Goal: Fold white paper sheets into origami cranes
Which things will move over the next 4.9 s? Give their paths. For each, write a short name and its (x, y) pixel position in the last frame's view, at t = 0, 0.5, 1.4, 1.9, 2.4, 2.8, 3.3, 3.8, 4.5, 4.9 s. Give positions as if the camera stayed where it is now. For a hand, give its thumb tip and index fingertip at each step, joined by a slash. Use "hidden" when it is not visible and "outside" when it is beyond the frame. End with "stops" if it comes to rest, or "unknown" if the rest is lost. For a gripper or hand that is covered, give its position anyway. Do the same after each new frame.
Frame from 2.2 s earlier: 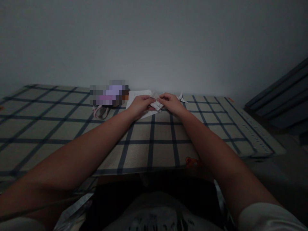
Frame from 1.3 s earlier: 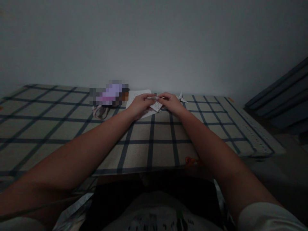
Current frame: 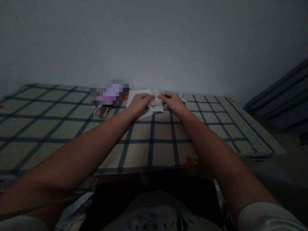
partly folded white origami paper: (156, 102) (155, 106) (154, 108) (153, 108) (153, 108) (153, 107) (155, 101) (155, 101) (155, 102) (154, 98)
left hand: (154, 98)/(154, 101) (156, 96)/(156, 97) (157, 95)/(155, 97) (156, 94)/(154, 96) (156, 93)/(154, 94) (154, 90)/(154, 93) (154, 100)/(156, 92) (159, 101)/(157, 96) (158, 102)/(157, 96) (153, 96)/(150, 88)

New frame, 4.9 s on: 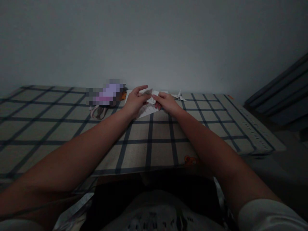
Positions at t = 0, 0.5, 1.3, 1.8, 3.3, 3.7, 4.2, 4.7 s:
partly folded white origami paper: (152, 98) (150, 97) (149, 97) (152, 101) (154, 100) (154, 98) (155, 100) (158, 100)
left hand: (151, 96)/(147, 87) (151, 95)/(147, 86) (149, 93)/(145, 86) (153, 98)/(150, 88) (152, 94)/(153, 96) (148, 91)/(155, 95) (154, 94)/(156, 95) (153, 96)/(155, 98)
right hand: (152, 95)/(155, 101) (151, 98)/(154, 104) (149, 101)/(152, 108) (154, 94)/(156, 94) (155, 94)/(155, 96) (155, 92)/(157, 96) (156, 92)/(159, 96) (155, 93)/(156, 93)

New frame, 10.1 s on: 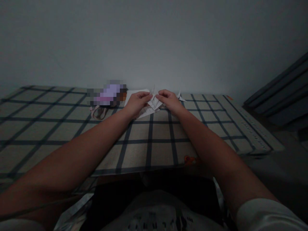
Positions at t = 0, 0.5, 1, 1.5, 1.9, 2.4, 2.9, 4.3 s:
left hand: (154, 96)/(153, 96) (155, 97)/(153, 98) (157, 99)/(154, 101) (157, 101)/(154, 103) (157, 102)/(154, 104) (157, 101)/(156, 102) (156, 99)/(155, 103) (155, 96)/(154, 98)

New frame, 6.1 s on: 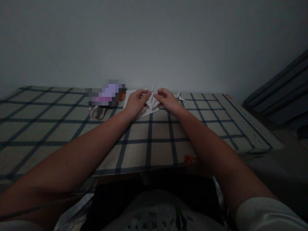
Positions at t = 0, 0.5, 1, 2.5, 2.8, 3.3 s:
partly folded white origami paper: (152, 100) (153, 101) (155, 100) (156, 95) stops
left hand: (151, 93)/(151, 94) (152, 96)/(152, 94) (154, 99)/(152, 89) (158, 101)/(156, 99) (158, 103)/(154, 100) (157, 103)/(157, 98)
right hand: (152, 94)/(157, 96) (152, 96)/(154, 97) (154, 95)/(156, 96) (156, 90)/(162, 94) stops

